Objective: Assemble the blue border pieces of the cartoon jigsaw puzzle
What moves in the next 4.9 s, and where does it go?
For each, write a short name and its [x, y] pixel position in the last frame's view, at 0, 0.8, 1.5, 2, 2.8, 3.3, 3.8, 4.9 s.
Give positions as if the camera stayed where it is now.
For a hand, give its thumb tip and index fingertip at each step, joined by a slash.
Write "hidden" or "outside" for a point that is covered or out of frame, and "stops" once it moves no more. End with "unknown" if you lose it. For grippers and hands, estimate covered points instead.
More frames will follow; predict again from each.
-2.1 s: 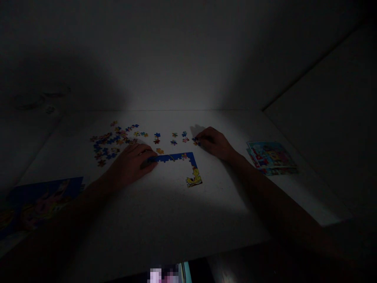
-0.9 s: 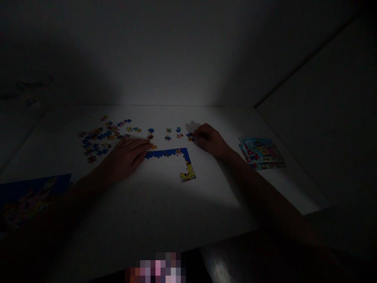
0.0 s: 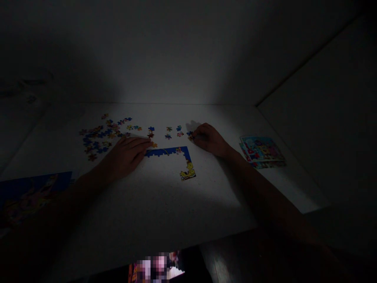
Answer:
blue and green edge puzzle piece: [168, 137] [168, 137] [168, 137] [169, 137] [162, 160] [167, 168] [177, 176] [178, 176]
left hand: [145, 151]/[153, 145] [142, 149]/[148, 143] [143, 151]/[152, 146] [144, 149]/[152, 144] [166, 168]/[159, 165] [166, 172]/[163, 168] [175, 182]/[172, 174] [176, 180]/[176, 176]
right hand: [192, 140]/[192, 138] [193, 140]/[193, 139] [192, 140]/[193, 139] [168, 140]/[168, 135] [161, 158]/[169, 158] [175, 151]/[175, 151] [177, 148]/[175, 149] [187, 179]/[185, 175]

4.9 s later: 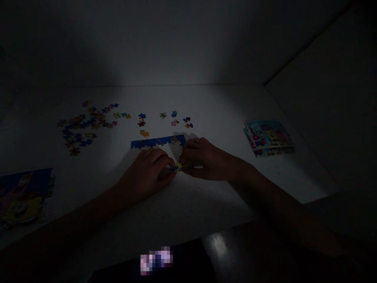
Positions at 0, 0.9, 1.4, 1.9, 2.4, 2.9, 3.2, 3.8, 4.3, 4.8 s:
left hand: [172, 172]/[171, 168] [170, 173]/[173, 165] [171, 172]/[174, 169] [172, 174]/[178, 168] [145, 149]/[151, 143] stops
right hand: [184, 171]/[182, 167] [184, 171]/[182, 167] [184, 170]/[182, 167] [184, 171]/[182, 167] [186, 166]/[186, 162] [192, 117]/[187, 116] [192, 120]/[190, 119] [193, 125]/[188, 124] [193, 124]/[189, 123] [191, 128]/[189, 124]

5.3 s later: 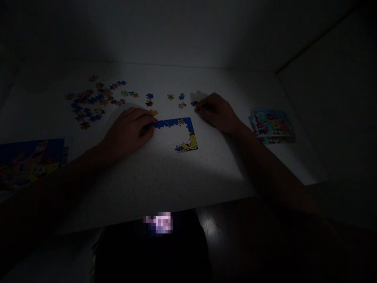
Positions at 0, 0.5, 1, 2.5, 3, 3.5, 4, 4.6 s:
orange and dark blue puzzle piece: [197, 109] [197, 109] [197, 109] [197, 109] [198, 110] [196, 110] [197, 108] [169, 140]
left hand: [153, 127]/[156, 124] [153, 127]/[158, 123] [146, 123]/[155, 120] [144, 120]/[152, 113] [143, 120]/[152, 114] [144, 120]/[153, 113] [170, 148]/[175, 143] [173, 149]/[172, 138]
right hand: [199, 112]/[197, 108] [210, 109]/[201, 105] [203, 113]/[196, 107] [205, 113]/[197, 107] [198, 113]/[197, 112] [200, 114]/[202, 111] [199, 114]/[198, 110] [173, 140]/[173, 141]

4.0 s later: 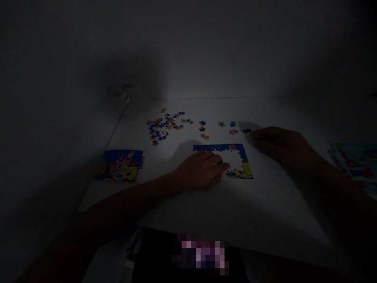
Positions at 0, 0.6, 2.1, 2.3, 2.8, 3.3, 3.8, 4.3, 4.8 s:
orange and dark blue puzzle piece: [250, 136] [221, 164] [194, 139] [196, 137] stops
dark blue puzzle piece: [246, 130] [246, 130] [246, 130] [246, 130] [249, 134] [248, 135] [249, 135] [249, 136] [247, 147]
left hand: [221, 172]/[226, 168] [224, 174]/[223, 162] [196, 140]/[194, 138] [196, 139]/[195, 135] [194, 138]/[195, 134] [195, 138]/[196, 135] [195, 137]/[196, 135] [195, 137]/[196, 135] [206, 148]/[209, 146]
right hand: [253, 142]/[250, 137] [225, 165]/[224, 166] [252, 138]/[246, 131] [251, 138]/[244, 131] [253, 136]/[246, 133] [252, 137]/[250, 136] [260, 135]/[250, 131] [252, 137]/[246, 135] [247, 151]/[242, 149]

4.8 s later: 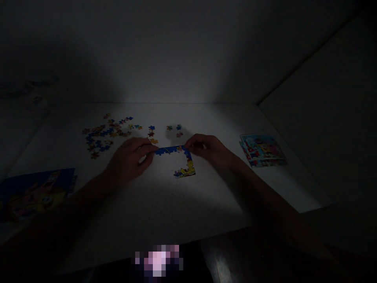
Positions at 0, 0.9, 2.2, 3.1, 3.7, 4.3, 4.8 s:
dark blue puzzle piece: [186, 147] [173, 174] [172, 174] [168, 169] [169, 166] [170, 165] [185, 144]
left hand: [152, 153]/[157, 151] [170, 179]/[173, 177] [169, 179]/[172, 173] [165, 172]/[167, 170] [166, 166]/[167, 163] [168, 167]/[169, 164] [166, 167]/[167, 166]
right hand: [187, 150]/[184, 150] [180, 178]/[176, 172] [179, 178]/[176, 173] [178, 176]/[177, 170] [170, 174]/[169, 166] [171, 168]/[171, 166] [185, 145]/[186, 145]

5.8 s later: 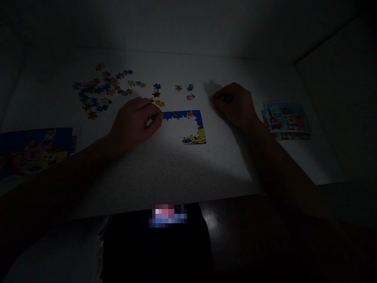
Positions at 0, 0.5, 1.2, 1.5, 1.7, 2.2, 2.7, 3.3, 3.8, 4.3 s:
left hand: [161, 116]/[158, 120] [160, 117]/[163, 114] [160, 118]/[164, 114] [159, 118]/[164, 113] [147, 109]/[158, 107] [135, 104]/[144, 108] [140, 105]/[149, 104] [144, 105]/[148, 105] [145, 109]/[147, 113] [117, 104]/[126, 106]
right hand: [214, 101]/[213, 100] [214, 102]/[212, 100] [214, 103]/[211, 100] [210, 105]/[206, 101] [200, 113]/[194, 107] [194, 120]/[192, 115] [194, 119]/[191, 117] [204, 109]/[200, 109] [205, 107]/[201, 107] [206, 107]/[202, 107]

